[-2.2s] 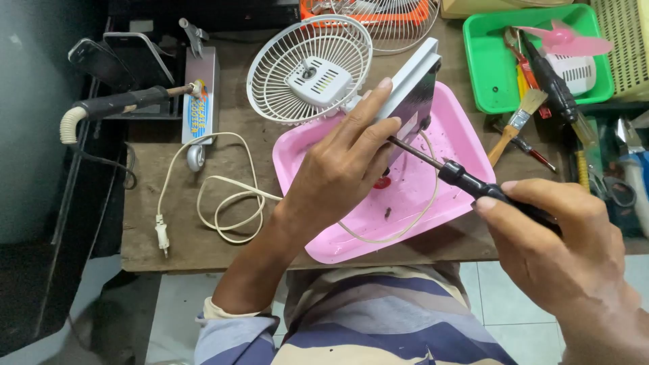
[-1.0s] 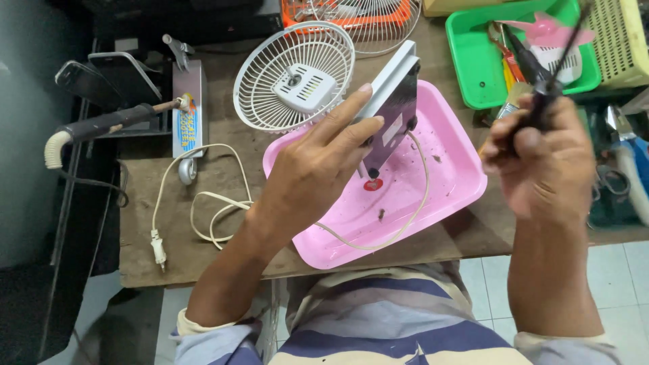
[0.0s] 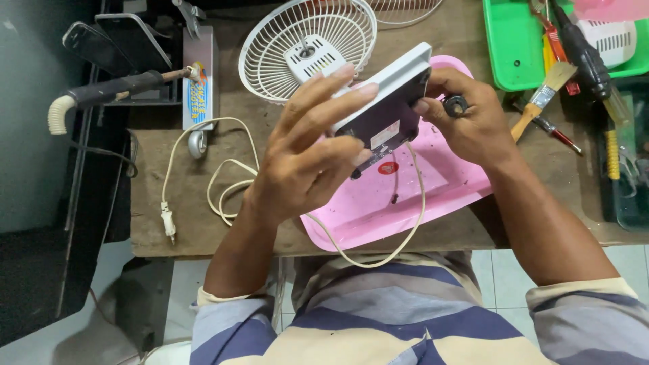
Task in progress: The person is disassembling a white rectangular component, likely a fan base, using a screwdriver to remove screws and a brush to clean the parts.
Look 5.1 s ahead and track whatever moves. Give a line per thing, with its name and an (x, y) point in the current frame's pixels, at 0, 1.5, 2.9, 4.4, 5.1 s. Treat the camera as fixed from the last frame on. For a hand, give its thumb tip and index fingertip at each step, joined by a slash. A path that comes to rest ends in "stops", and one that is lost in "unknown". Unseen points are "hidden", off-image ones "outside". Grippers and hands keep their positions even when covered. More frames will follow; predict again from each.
left hand: (361, 146)/(359, 152) (348, 142)/(350, 127) (359, 150)/(343, 138) (359, 154)/(345, 135) (352, 146)/(336, 142)
right hand: (415, 103)/(414, 91) (417, 106)/(422, 103) stops

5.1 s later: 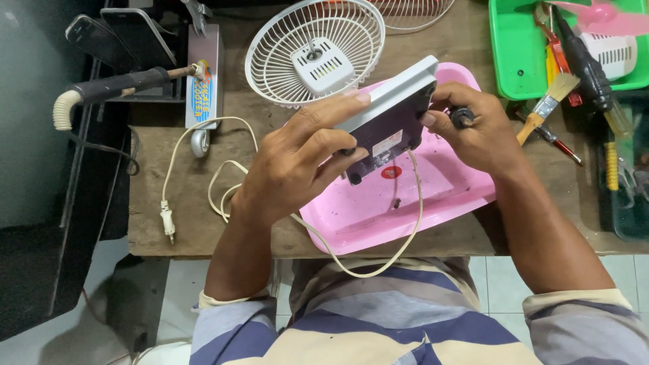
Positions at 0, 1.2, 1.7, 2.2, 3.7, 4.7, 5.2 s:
white desk fan with rectangular base: (385, 120) (382, 120) (387, 126) (387, 126) (365, 98) (368, 99) (375, 117)
black-handled screwdriver: (462, 118) (463, 118) (511, 60) (556, 105) (498, 73) (532, 44) (522, 56)
small black rubber foot with screw: (347, 151) (312, 158) (320, 102) (433, 64) (435, 80) (477, 49) hidden
left hand: (364, 151)/(349, 146) (321, 169)/(308, 152) (311, 109)/(325, 84) (421, 85)/(407, 23) (324, 117)/(303, 62) (324, 117)/(308, 67) (335, 141)/(322, 104)
right hand: (423, 116)/(424, 109) (424, 116)/(428, 112) (531, 61)/(495, 84) (448, 83)/(457, 52) (439, 83)/(429, 73) (479, 52)/(476, 47) (530, 70)/(532, 53)

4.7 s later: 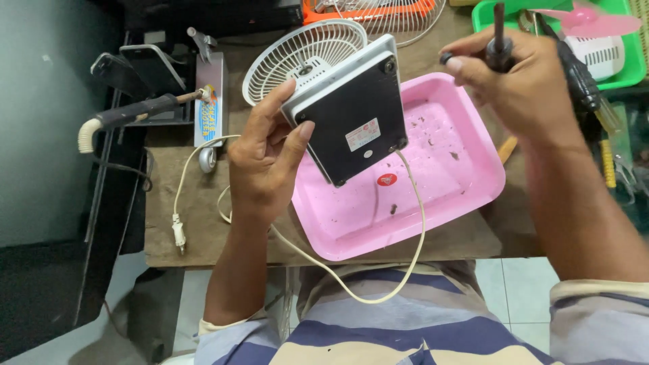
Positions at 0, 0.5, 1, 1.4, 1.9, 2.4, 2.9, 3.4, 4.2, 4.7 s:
white desk fan with rectangular base: (347, 109) (358, 126) (357, 129) (357, 129) (357, 130) (360, 130) (365, 132) (366, 132) (356, 131) (357, 131)
black-handled screwdriver: (499, 51) (507, 61) (499, 71) (501, 70) (524, 64) (512, 126) (496, 160) (497, 162) (465, 150) (422, 147)
small black rubber foot with screw: (446, 59) hidden hidden hidden (488, 84) stops
left hand: (308, 128)/(290, 85) (322, 150)/(306, 117) (337, 159)/(311, 114) (336, 156)/(317, 117) (335, 157)/(319, 117) (359, 148)/(347, 86) (369, 131)/(364, 88) (368, 129)/(367, 95) (342, 164)/(315, 101) (345, 174)/(329, 147)
right hand: (452, 62)/(449, 57) (515, 73)/(517, 57) (517, 79)/(509, 77) (515, 80)/(510, 71) (515, 81)/(527, 64) (497, 139)/(494, 130) (481, 170)/(484, 167) (481, 172)/(486, 169) (429, 161)/(449, 161) (397, 162)/(411, 152)

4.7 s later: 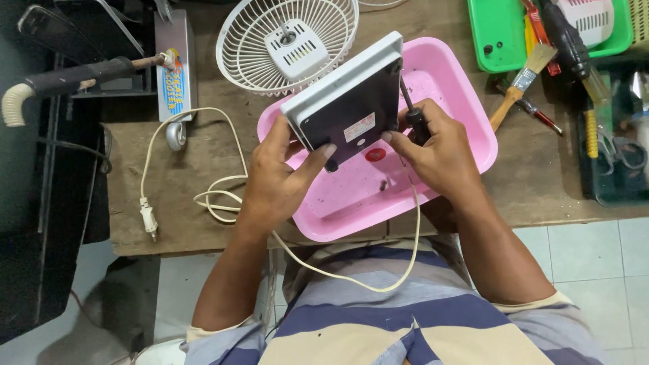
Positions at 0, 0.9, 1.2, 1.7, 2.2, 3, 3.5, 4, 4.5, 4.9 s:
white desk fan with rectangular base: (346, 101) (357, 98) (378, 93) (375, 97) (376, 99) (377, 97) (386, 83) (363, 78) (383, 92) (382, 93)
black-handled screwdriver: (416, 119) (458, 122) (462, 140) (455, 145) (453, 157) (458, 147) (447, 138) (458, 142) (464, 133) (459, 134)
left hand: (335, 150)/(317, 118) (366, 111)/(347, 36) (388, 100)/(358, 66) (379, 112)/(350, 86) (381, 116)/(355, 89) (388, 119)/(352, 96) (399, 112)/(360, 89) (388, 81)/(388, 101) (395, 94)/(364, 80) (396, 89)/(361, 78)
right hand: (389, 136)/(404, 125) (455, 142)/(457, 100) (466, 160)/(461, 113) (457, 166)/(452, 120) (457, 177)/(448, 133) (457, 168)/(474, 144) (456, 155)/(440, 155) (450, 179)/(469, 141) (461, 159)/(488, 127) (454, 168)/(474, 129)

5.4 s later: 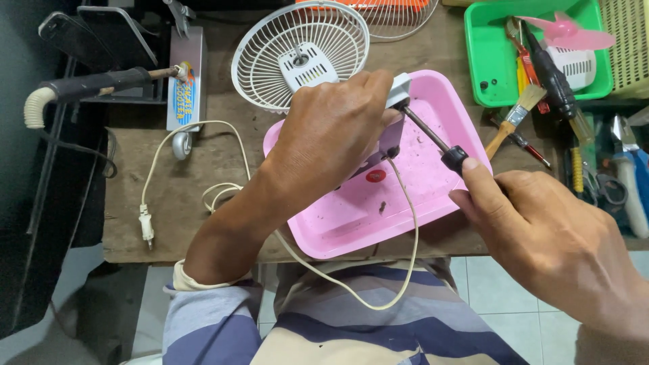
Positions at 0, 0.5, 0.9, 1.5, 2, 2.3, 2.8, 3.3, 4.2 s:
white desk fan with rectangular base: (387, 120) (387, 119) (394, 116) (389, 102) (363, 133) (362, 134) (367, 135) stops
black-handled screwdriver: (456, 159) (451, 167) (455, 168) (468, 177) (462, 163) (457, 159) (468, 158) (477, 160) (475, 159)
left hand: (399, 116)/(370, 107) (397, 116)/(368, 108) (391, 111)/(399, 79) (403, 118)/(408, 121) (374, 104)/(390, 84) (370, 100)/(388, 80) (378, 96)/(388, 93) (381, 95)/(390, 98) (390, 94)/(364, 111)
right hand: (467, 213)/(463, 165) (458, 207)/(464, 182) (470, 218)/(456, 191) (464, 214)/(504, 169) (462, 192)/(478, 154) (467, 198)/(470, 154) (480, 197)/(494, 142) (480, 162)/(433, 157) (464, 158)/(427, 154)

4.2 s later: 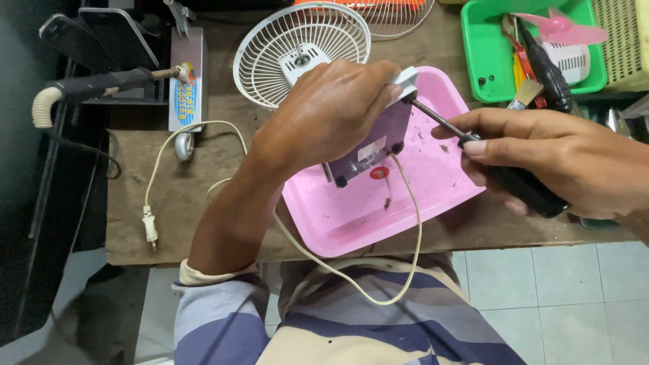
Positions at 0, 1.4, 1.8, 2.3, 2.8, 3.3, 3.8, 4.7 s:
white desk fan with rectangular base: (371, 130) (377, 102) (391, 114) (389, 117) stops
left hand: (394, 87)/(368, 104) (406, 101)/(403, 112) (397, 125)/(376, 82) (395, 117)/(373, 94) (393, 123)/(371, 98) stops
right hand: (468, 148)/(431, 146) (482, 210)/(514, 128) (498, 181)/(530, 147) (492, 184)/(491, 161) (488, 204)/(540, 141) (528, 179)/(510, 165) (481, 195)/(508, 150) (476, 186)/(503, 148)

